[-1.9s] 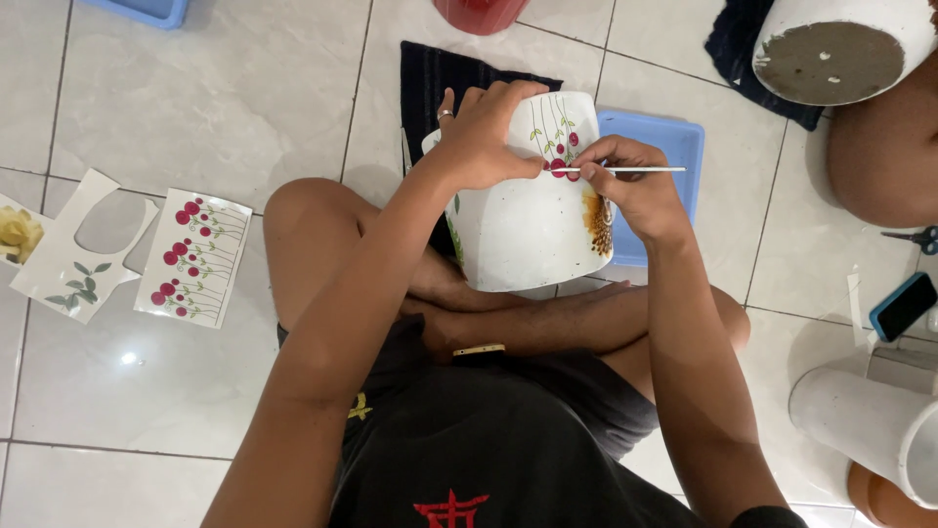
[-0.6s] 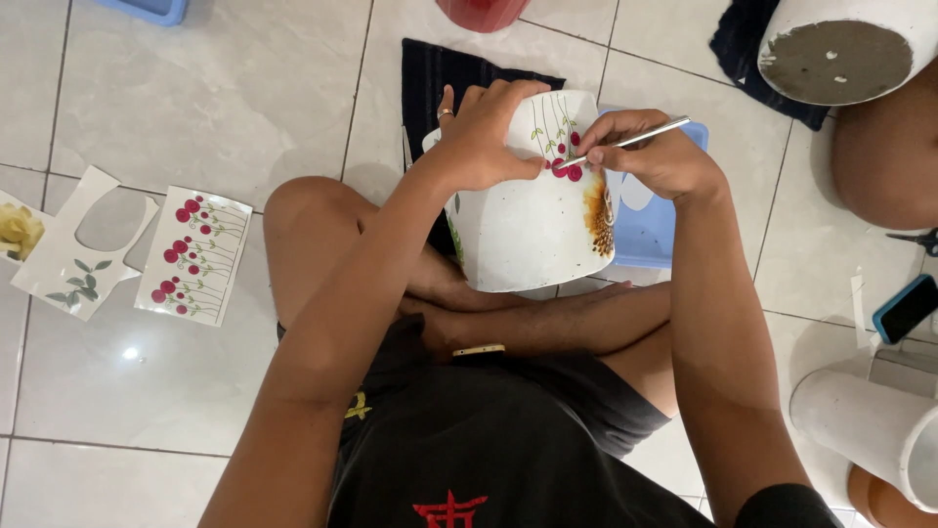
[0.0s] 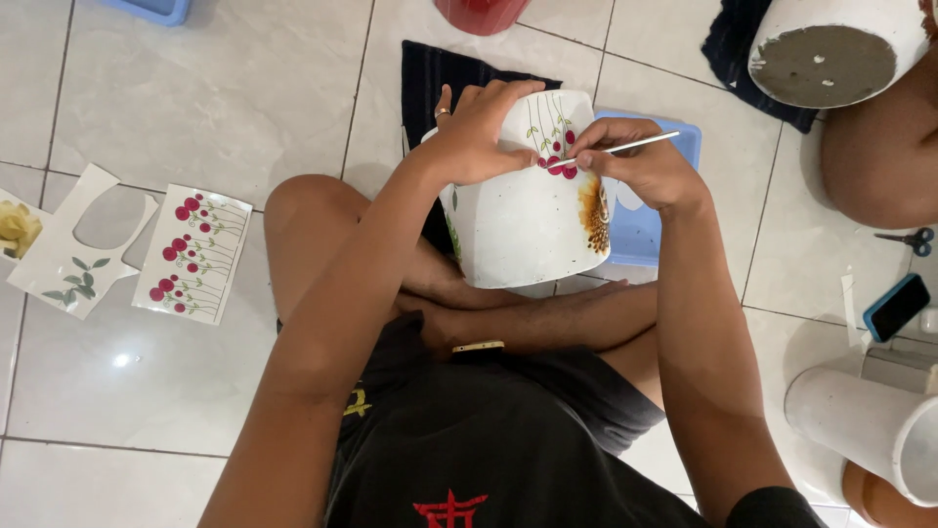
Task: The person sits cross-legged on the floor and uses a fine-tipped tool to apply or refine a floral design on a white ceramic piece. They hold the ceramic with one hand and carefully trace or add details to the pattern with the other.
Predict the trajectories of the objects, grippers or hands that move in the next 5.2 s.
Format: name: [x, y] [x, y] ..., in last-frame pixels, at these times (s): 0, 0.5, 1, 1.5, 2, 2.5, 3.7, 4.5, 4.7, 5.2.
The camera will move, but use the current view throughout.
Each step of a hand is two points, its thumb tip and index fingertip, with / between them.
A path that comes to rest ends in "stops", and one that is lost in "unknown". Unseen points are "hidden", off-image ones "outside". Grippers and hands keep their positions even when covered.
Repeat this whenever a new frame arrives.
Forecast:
slim metal craft knife: [616, 150] [613, 154] [613, 153] [610, 165] [611, 166] [611, 167] [618, 169] [629, 174] [644, 187] [656, 226]
left hand: [537, 158]/[542, 90] [537, 161]/[542, 91] [536, 160]/[542, 91] [537, 161]/[541, 92] [537, 163]/[539, 93] [540, 161]/[541, 93] [534, 150]/[537, 91] [533, 138]/[532, 93] [529, 134]/[535, 79] [525, 172]/[532, 161]
right hand: [576, 156]/[571, 158] [576, 160]/[571, 159] [575, 156]/[571, 158] [572, 160]/[571, 162] [578, 162]/[574, 163] [574, 163]/[574, 164] [578, 167]/[577, 167] [590, 166]/[588, 168] [618, 172]/[613, 172] [638, 207]/[635, 204]

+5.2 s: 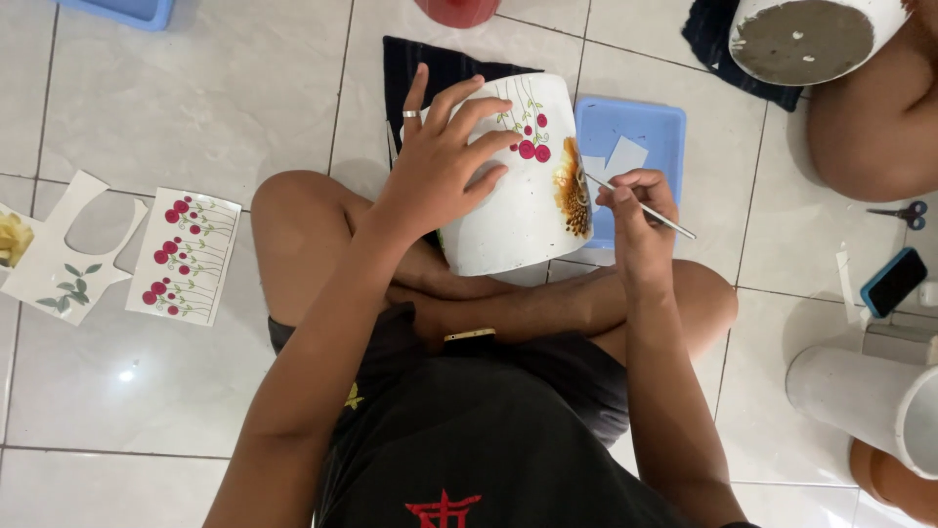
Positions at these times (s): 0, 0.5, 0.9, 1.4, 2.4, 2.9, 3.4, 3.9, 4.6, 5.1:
slim metal craft knife: [639, 205] [607, 176] [601, 160] [591, 159] [591, 145] [594, 142] [596, 135] [596, 129] [580, 193] [571, 209]
left hand: [506, 157]/[511, 145] [523, 195]/[526, 167] [521, 196]/[526, 174] [516, 191]/[518, 159] [490, 194]/[518, 163] stops
right hand: [620, 188]/[618, 185] [579, 163]/[575, 163] [570, 151]/[565, 154] [557, 157]/[557, 154] [559, 154]/[559, 154] [559, 155]/[559, 150] [562, 149]/[560, 144] [561, 145]/[559, 141] [550, 174]/[549, 171] [548, 184]/[546, 180]

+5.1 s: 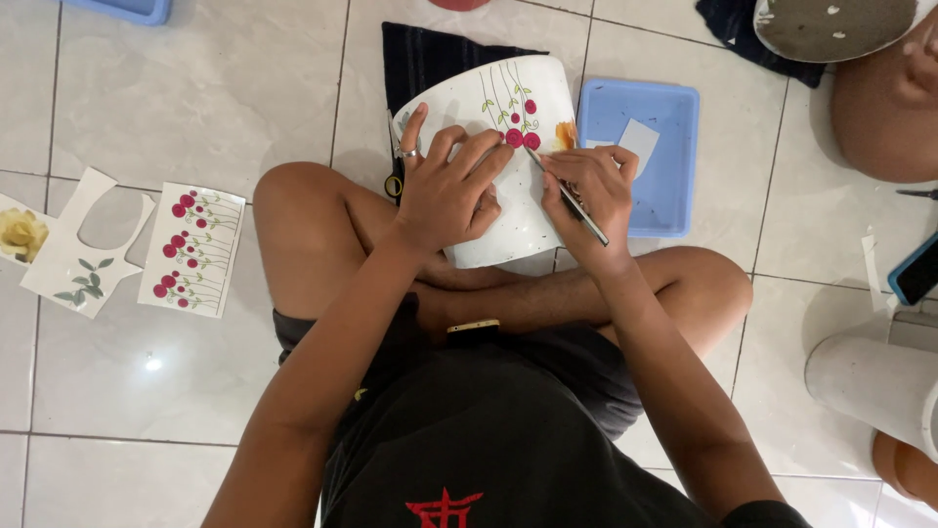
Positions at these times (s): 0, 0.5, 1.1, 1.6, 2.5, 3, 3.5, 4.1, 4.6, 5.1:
white ceramic pot with flower decals: [495, 161] [495, 160] [497, 161] [496, 161] [505, 161] [502, 174] [502, 174] [510, 183] [518, 192] [511, 178]
slim metal craft knife: [569, 197] [577, 184] [572, 193] [610, 184] [663, 175] [662, 173] [655, 166] [655, 172] stops
left hand: [491, 185]/[512, 149] [491, 185]/[513, 146] [494, 185]/[512, 148] [494, 184]/[524, 150] [502, 186]/[510, 194] unknown
right hand: [545, 172]/[542, 168] [551, 162]/[548, 158] [545, 170]/[542, 168] [594, 162]/[585, 155] [660, 152]/[643, 150] [659, 149]/[643, 149] [654, 144]/[637, 139] [656, 154]/[637, 142] stops

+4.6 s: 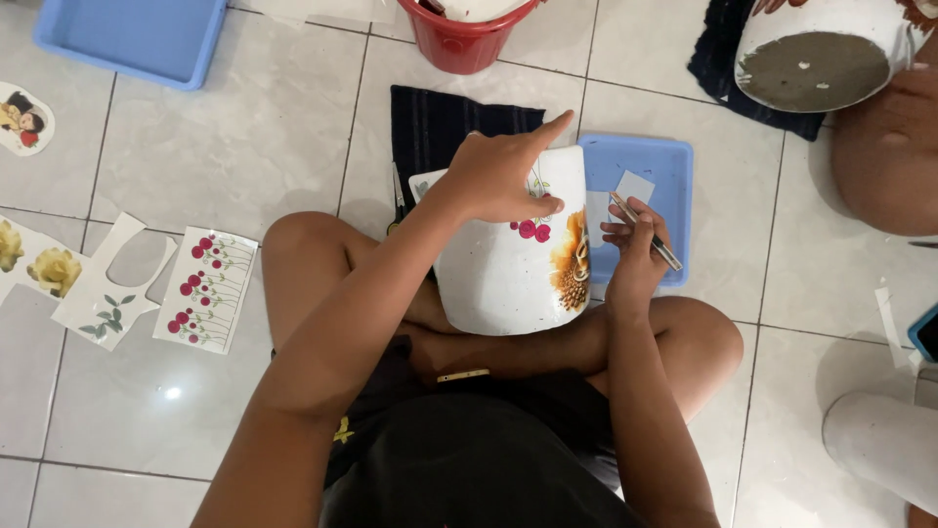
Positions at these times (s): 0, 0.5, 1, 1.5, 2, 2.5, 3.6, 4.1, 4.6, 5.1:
white ceramic pot with flower decals: [509, 242] [502, 229] [501, 224] stops
slim metal craft knife: [645, 232] [638, 230] [598, 215] [588, 209] [582, 199] [579, 201] [585, 198] [587, 182] [606, 168] [576, 211]
left hand: [551, 208]/[569, 116] [549, 198]/[556, 99] [525, 189]/[543, 96] [518, 192]/[539, 97] [506, 187]/[537, 101] stops
right hand: [648, 216]/[632, 202] [639, 215]/[625, 199] [579, 205]/[576, 194] [571, 196]/[567, 195] [558, 187]/[555, 194] [557, 187]/[552, 196] [560, 194]/[560, 194] [566, 183]/[560, 183] [587, 159]/[586, 170] [551, 204]/[549, 193]

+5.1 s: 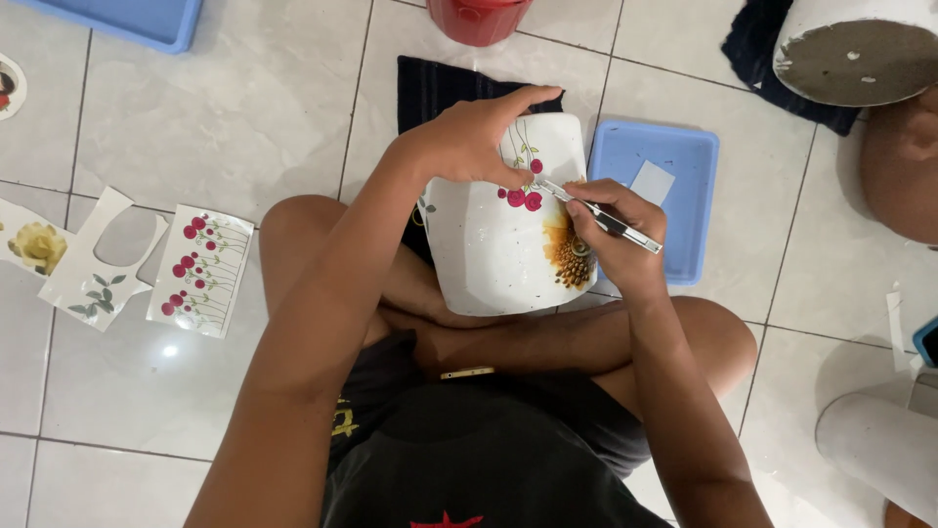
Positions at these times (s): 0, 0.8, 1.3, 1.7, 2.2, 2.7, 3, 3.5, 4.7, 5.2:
white ceramic pot with flower decals: [510, 216] [501, 218] [502, 217] [501, 218] [503, 218] [500, 219] [495, 220] [494, 222] [501, 233] [501, 233]
slim metal craft knife: [598, 214] [589, 223] [584, 229] [590, 224] [600, 219] [591, 244] [593, 238] [597, 235] [663, 251] [677, 253]
left hand: [527, 185]/[558, 91] [525, 186]/[551, 85] [525, 185]/[551, 89] [523, 185]/[552, 90] [526, 186]/[551, 92] [524, 185]/[551, 93] [518, 185]/[548, 95] [518, 187]/[547, 98] outside/[494, 11] unknown
right hand: [571, 206]/[571, 193] [562, 213]/[560, 200] [556, 218]/[556, 211] [561, 219]/[562, 209] [573, 219]/[572, 207] [565, 228]/[569, 224] [571, 219]/[572, 213] [575, 213]/[575, 209] [658, 230]/[646, 227] [675, 232]/[672, 224]

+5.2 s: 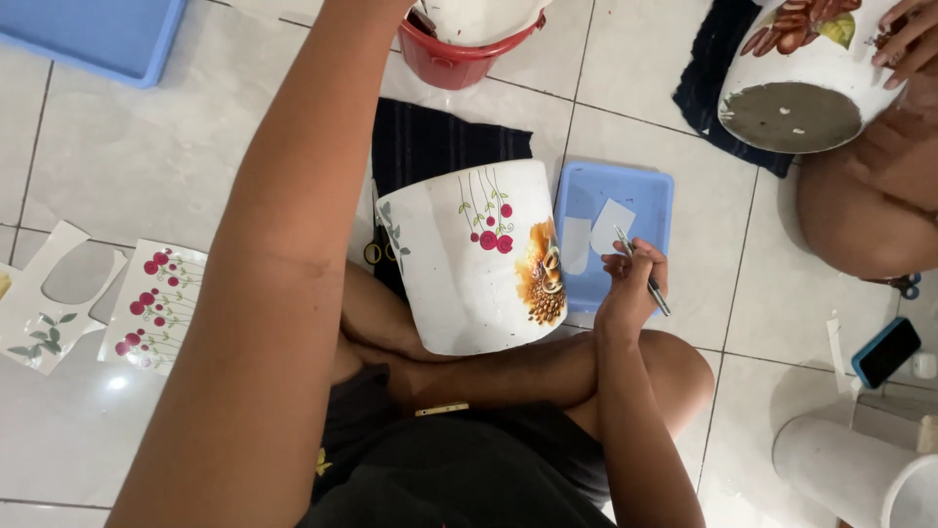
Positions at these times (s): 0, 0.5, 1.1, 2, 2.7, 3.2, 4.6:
white ceramic pot with flower decals: [475, 257] [475, 257] [489, 286] [496, 314] [498, 309] [498, 306] [499, 253]
slim metal craft knife: [642, 271] [641, 261] [640, 284] [588, 290] [580, 294] [568, 299] [554, 244]
right hand: [640, 251]/[636, 244] [636, 240]/[634, 231] [638, 262]/[637, 250] [578, 268]/[584, 252] [567, 272]/[575, 254] [558, 281]/[565, 263] [544, 230]/[544, 210]

